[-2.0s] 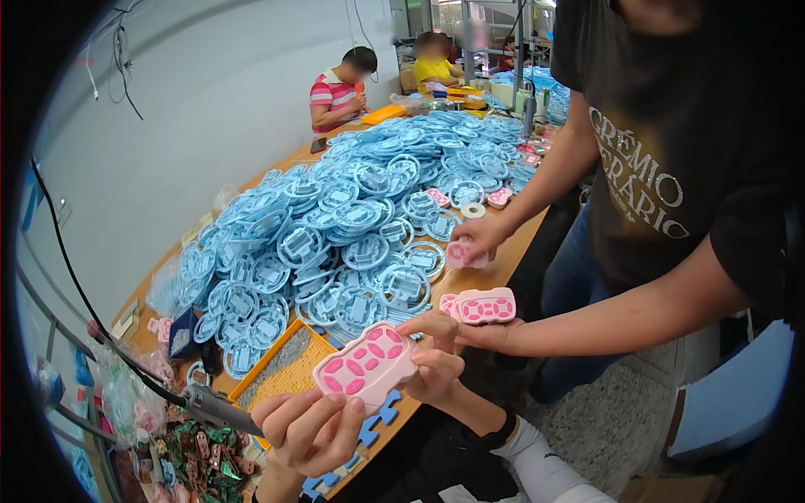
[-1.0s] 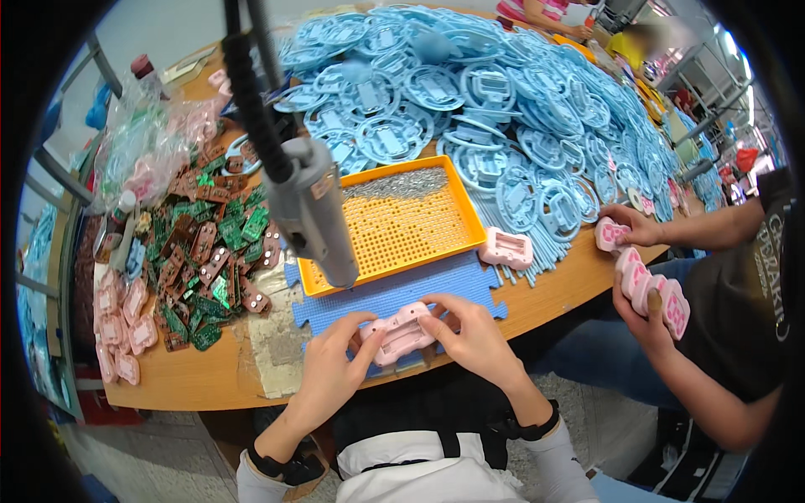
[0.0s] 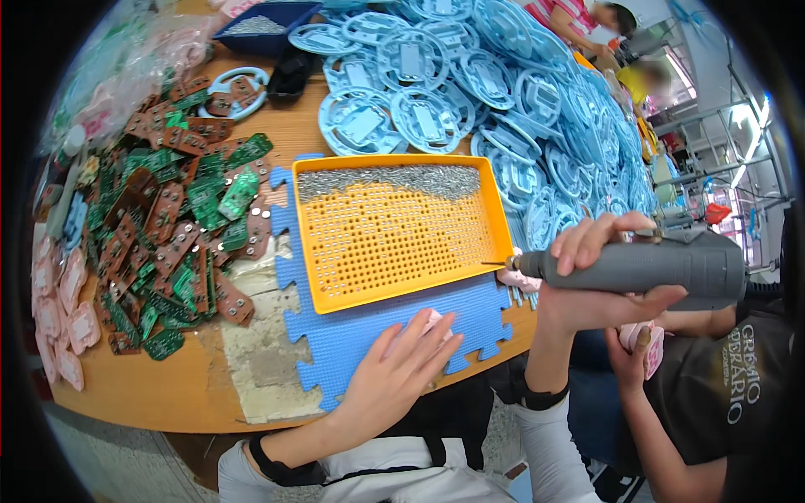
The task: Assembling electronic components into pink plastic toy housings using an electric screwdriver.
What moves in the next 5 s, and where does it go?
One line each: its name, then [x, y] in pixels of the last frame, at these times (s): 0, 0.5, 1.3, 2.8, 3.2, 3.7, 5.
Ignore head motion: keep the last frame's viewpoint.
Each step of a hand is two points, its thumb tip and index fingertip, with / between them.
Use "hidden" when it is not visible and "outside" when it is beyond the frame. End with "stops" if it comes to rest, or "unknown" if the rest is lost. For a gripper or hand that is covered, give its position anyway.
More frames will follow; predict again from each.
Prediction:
pink toy game controller: [425, 329] [424, 341] [424, 346] [432, 346] [426, 346] [427, 346] [421, 344]
gray electric screwdriver: [629, 268] [583, 220] [594, 255] [595, 276] [574, 241] [568, 242] [571, 352]
left hand: [422, 368]/[457, 338] [422, 373]/[456, 348] [418, 373]/[453, 350] [423, 372]/[454, 346] [416, 370]/[453, 350] [415, 371]/[454, 348] [421, 374]/[443, 349]
right hand: [684, 307]/[619, 213] [624, 272]/[538, 182] [662, 322]/[593, 210] [635, 352]/[594, 252] [627, 317]/[554, 204] [610, 321]/[540, 205] [608, 419]/[560, 335]

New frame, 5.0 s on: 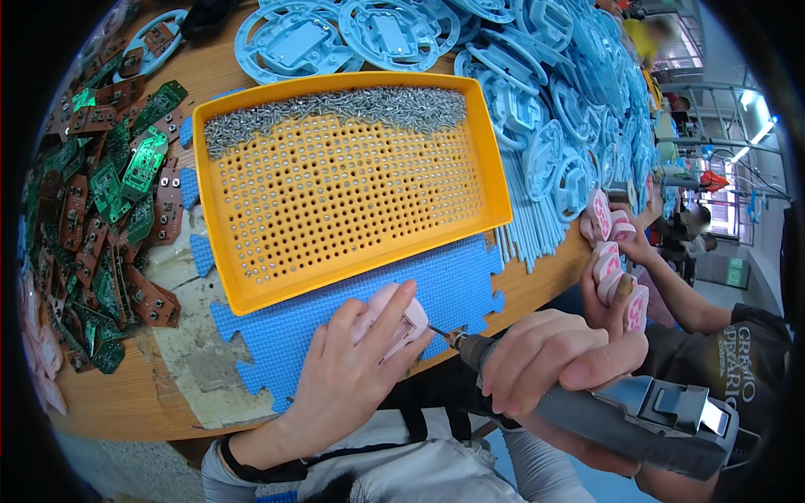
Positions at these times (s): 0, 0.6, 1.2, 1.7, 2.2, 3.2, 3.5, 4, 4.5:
gray electric screwdriver: [597, 405] [613, 448] [634, 452] [615, 409] [552, 416] [647, 260] [639, 245] [642, 247] [533, 453]
left hand: [392, 360]/[418, 331] [420, 394]/[425, 375] [414, 395]/[438, 366] [381, 369]/[400, 317] [382, 362]/[401, 316] [384, 363]/[408, 315] [386, 363]/[410, 315] [391, 371]/[411, 321] [384, 368]/[405, 325]
right hand: [620, 483]/[584, 369] outside/[610, 474] [599, 477]/[571, 464] [585, 410]/[581, 379] [493, 436]/[488, 403] [681, 360]/[612, 182] [679, 341]/[620, 168] [676, 357]/[663, 215] outside/[496, 463]

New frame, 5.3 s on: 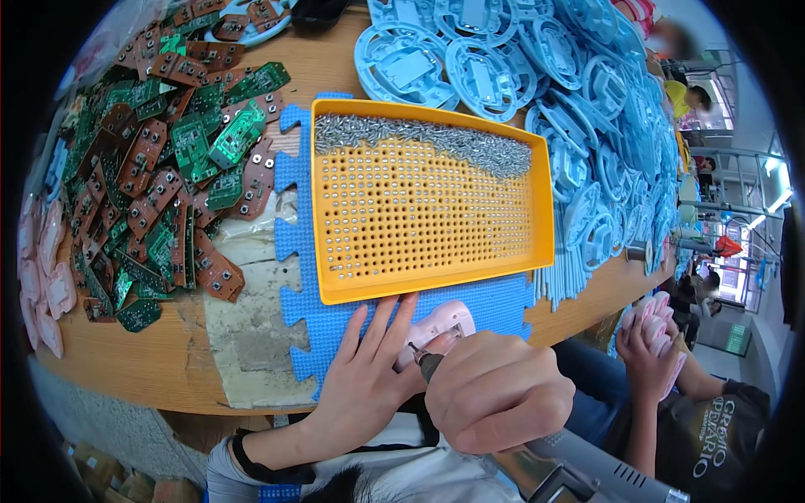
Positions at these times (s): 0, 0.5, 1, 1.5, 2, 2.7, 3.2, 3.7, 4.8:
pink toy game controller: [434, 333] [449, 339] [451, 340] [451, 340] [455, 339] [454, 337] [454, 339] [447, 333] [496, 471]
gray electric screwdriver: [541, 446] [676, 346] [692, 263] [702, 299] [583, 474] [516, 464] [565, 499] outside [579, 334]
left hand: [419, 381]/[435, 346] [433, 384]/[465, 343] [438, 380]/[463, 340] [433, 383]/[466, 345] [432, 386]/[469, 341] [430, 385]/[468, 341] [430, 382]/[468, 340] [431, 373]/[463, 340] [471, 475]/[511, 496]
right hand: [477, 453]/[468, 434] [676, 447]/[676, 341] [671, 385]/[640, 238] [667, 383]/[641, 231] [568, 494]/[576, 474] [497, 488]/[514, 474] [505, 472]/[501, 460] [667, 456]/[656, 350] [499, 468]/[540, 460]

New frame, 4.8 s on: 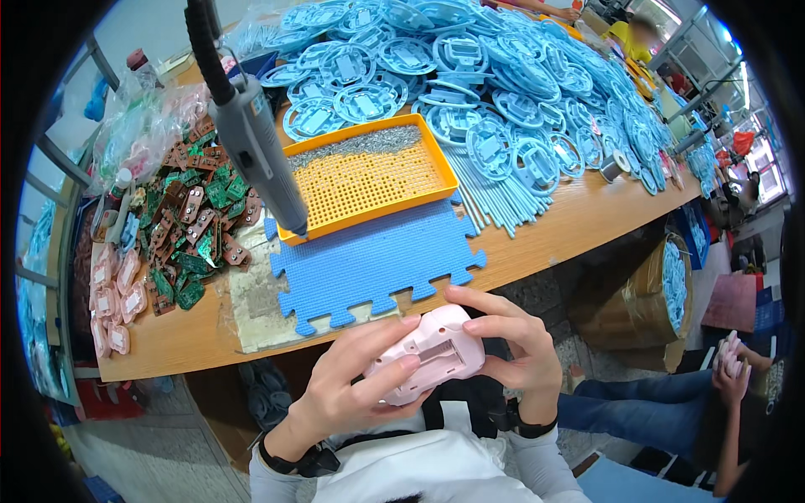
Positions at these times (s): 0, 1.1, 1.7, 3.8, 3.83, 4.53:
pink toy game controller: [425, 356] [458, 394] [466, 402] [621, 202] stops
left hand: [426, 386]/[417, 357] [409, 392]/[416, 346] [433, 409]/[422, 351] [395, 322]/[393, 286] [388, 323]/[386, 288] [261, 330]/[252, 305]
right hand: [460, 377]/[455, 323] [495, 366]/[481, 334] [482, 388]/[485, 344] [620, 218]/[625, 216] [615, 216]/[622, 215] [604, 217]/[616, 215]

